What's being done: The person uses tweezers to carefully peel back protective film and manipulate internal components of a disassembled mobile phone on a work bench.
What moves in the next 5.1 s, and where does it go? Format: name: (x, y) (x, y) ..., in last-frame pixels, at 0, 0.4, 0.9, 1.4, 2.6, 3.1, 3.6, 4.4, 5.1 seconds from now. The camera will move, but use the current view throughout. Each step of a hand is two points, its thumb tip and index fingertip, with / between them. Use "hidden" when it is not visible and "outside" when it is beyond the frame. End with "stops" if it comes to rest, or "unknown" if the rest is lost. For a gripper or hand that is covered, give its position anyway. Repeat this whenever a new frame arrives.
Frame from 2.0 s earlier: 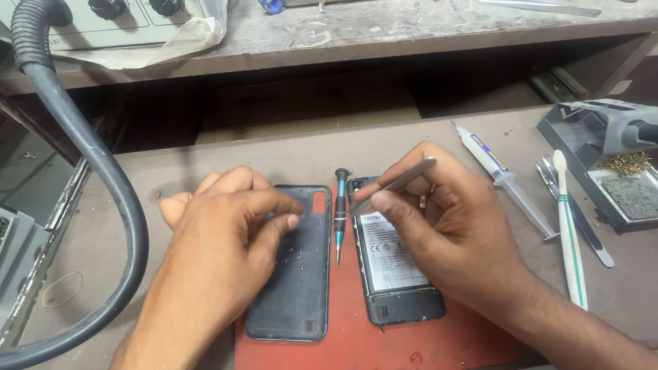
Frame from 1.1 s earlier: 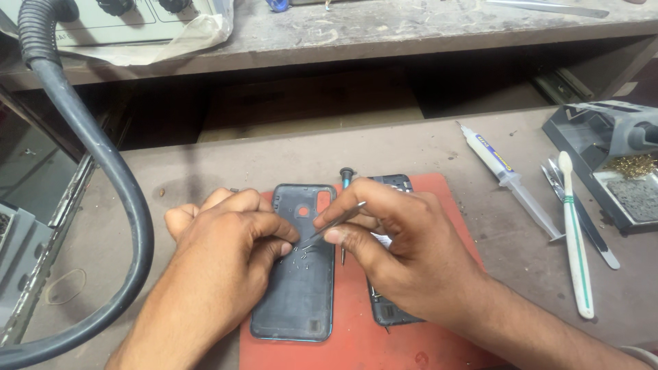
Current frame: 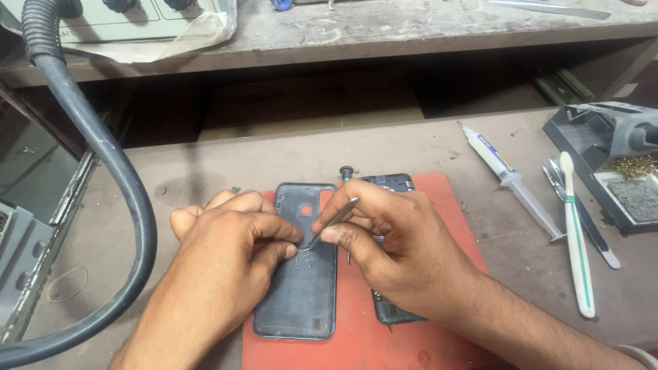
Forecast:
metal tweezers: (334, 220) (336, 221) (337, 224) (336, 226) (353, 212) (403, 198) (464, 184) (453, 150) (446, 152)
tiny silver screw: hidden hidden hidden hidden (312, 247) (352, 231) (408, 211) hidden hidden
left hand: (291, 250)/(299, 245) (291, 250)/(297, 244) (291, 250)/(299, 246) (296, 248)/(304, 243) (309, 263)/(311, 246) (347, 238)/(344, 235) (366, 231)/(372, 207) (401, 233)/(403, 175) (400, 236)/(399, 180)
right hand: (333, 231)/(328, 231) (334, 232)/(332, 234) (338, 232)/(334, 232) (334, 232)/(330, 232) (348, 220)/(344, 224) (392, 213)/(388, 201) (447, 198)/(444, 189) (443, 157)/(445, 152) (437, 160)/(440, 159)

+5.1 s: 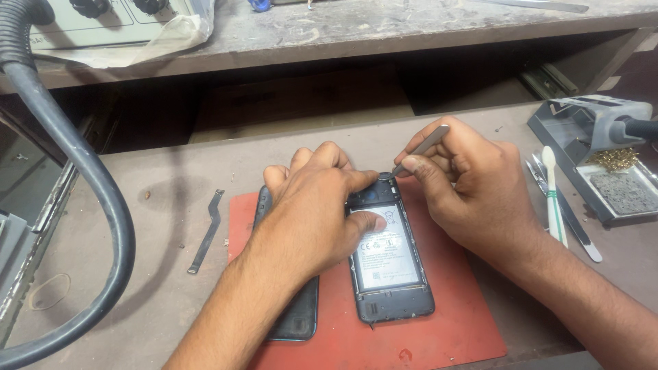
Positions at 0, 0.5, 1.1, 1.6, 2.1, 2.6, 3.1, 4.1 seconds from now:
left hand: (380, 233)/(378, 178) (378, 229)/(379, 179) (379, 230)/(379, 178) (377, 230)/(377, 177) (377, 230)/(380, 180) (379, 229)/(381, 178) (378, 230)/(378, 177) (330, 212)/(343, 183)
right hand: (414, 157)/(416, 156) (415, 158)/(421, 151) (417, 155)/(418, 150) (416, 154)/(419, 150) (414, 155)/(418, 151) (412, 156)/(419, 152) (419, 154)/(421, 151) (401, 160)/(405, 158)

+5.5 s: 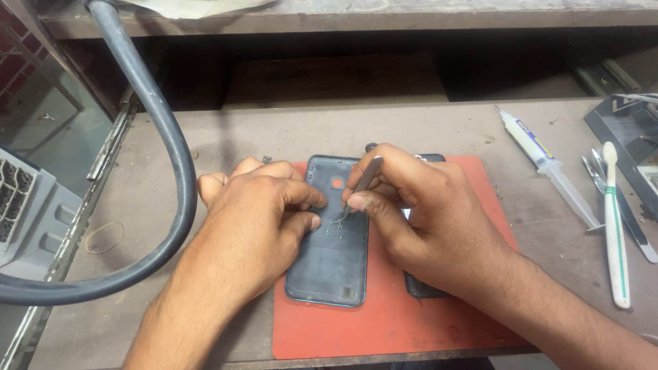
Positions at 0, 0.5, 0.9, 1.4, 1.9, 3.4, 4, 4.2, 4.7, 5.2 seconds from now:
metal tweezers: (361, 186) (358, 187) (357, 189) (406, 169) (473, 158) (503, 162) (488, 175) (484, 177) (510, 150) (515, 111)
tiny silver screw: hidden hidden hidden (363, 207) (414, 194) (442, 190) (444, 189) (443, 190) hidden hidden
left hand: (316, 221)/(323, 211) (316, 221)/(323, 211) (316, 221)/(322, 211) (358, 217)/(364, 202) (406, 199)/(413, 195) (430, 198)/(429, 195) (425, 200)/(422, 202) (427, 199)/(427, 198) (421, 189)/(428, 182) (439, 208)/(436, 149)
right hand: (352, 197)/(357, 194) (348, 202)/(353, 199) (346, 202)/(351, 199) (396, 178)/(395, 173) (457, 171)/(458, 164) (491, 171)/(487, 165) (484, 182)/(478, 171) (479, 185)/(478, 174) (492, 158)/(490, 155) (504, 121)/(505, 119)

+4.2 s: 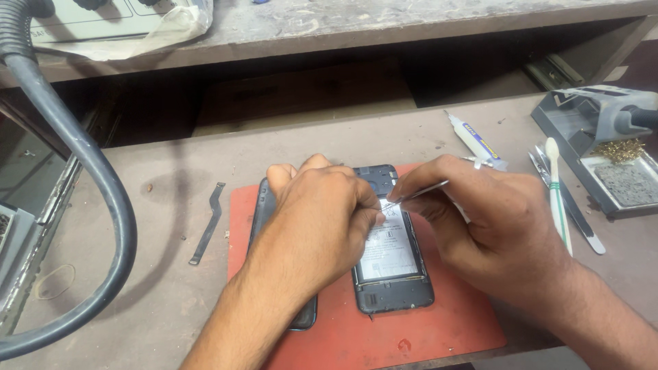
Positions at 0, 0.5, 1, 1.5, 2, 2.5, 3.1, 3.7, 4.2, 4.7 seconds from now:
metal tweezers: (417, 193) (436, 166) (442, 128) (400, 131) (396, 134) (394, 137) (403, 137) (390, 143) (323, 216) (309, 234)
left hand: (374, 217)/(375, 215) (367, 208)/(375, 200) (387, 224)/(379, 168) (378, 227)/(352, 182) (382, 230)/(357, 176) (378, 232)/(358, 173) (380, 231)/(360, 169) (323, 182)/(330, 163) (278, 233)/(286, 215) (272, 237)/(281, 225)
right hand: (415, 200)/(411, 191) (423, 175)/(419, 172) (434, 137)/(436, 135) (393, 142)/(395, 141) (387, 142)/(391, 142) (385, 144)/(387, 141) (393, 144)/(396, 143) (377, 151)/(381, 146) (324, 226)/(318, 224) (319, 240)/(305, 240)

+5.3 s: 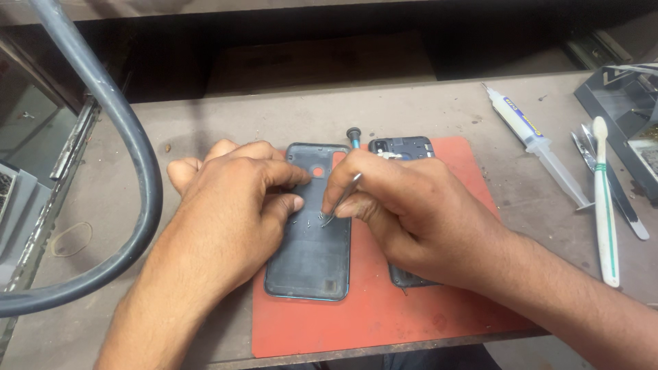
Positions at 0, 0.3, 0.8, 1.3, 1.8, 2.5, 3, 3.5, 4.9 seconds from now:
metal tweezers: (343, 195) (396, 157) (448, 137) (463, 133) (447, 106) (429, 115) stops
tiny silver screw: hidden (350, 200) (395, 180) (408, 173) (396, 144) hidden hidden hidden hidden
left hand: (295, 201)/(306, 186) (334, 199)/(340, 185) (380, 189)/(374, 193) (372, 183)/(379, 171) (396, 208)/(361, 140) (396, 211)/(366, 151) (395, 212)/(364, 158) stops
right hand: (354, 201)/(343, 209) (416, 170)/(389, 162) (438, 152)/(432, 145) (450, 145)/(448, 137) (432, 117)/(440, 110) (412, 124)/(422, 124) stops

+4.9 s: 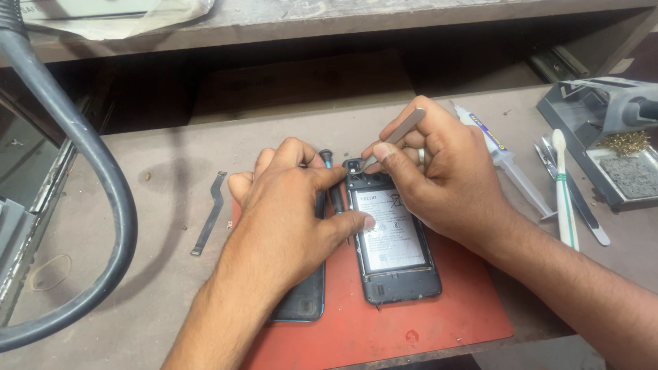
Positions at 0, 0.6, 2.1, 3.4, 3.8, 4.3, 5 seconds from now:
metal tweezers: (394, 138) (396, 136) (387, 136) (336, 202) (326, 213) stops
left hand: (373, 229)/(342, 177) (372, 230)/(339, 178) (371, 230)/(340, 181) (289, 226)/(292, 221) stops
right hand: (381, 146)/(389, 144) (381, 145)/(391, 141) (373, 146)/(379, 144) (337, 210)/(330, 208) (332, 218)/(319, 217) stops

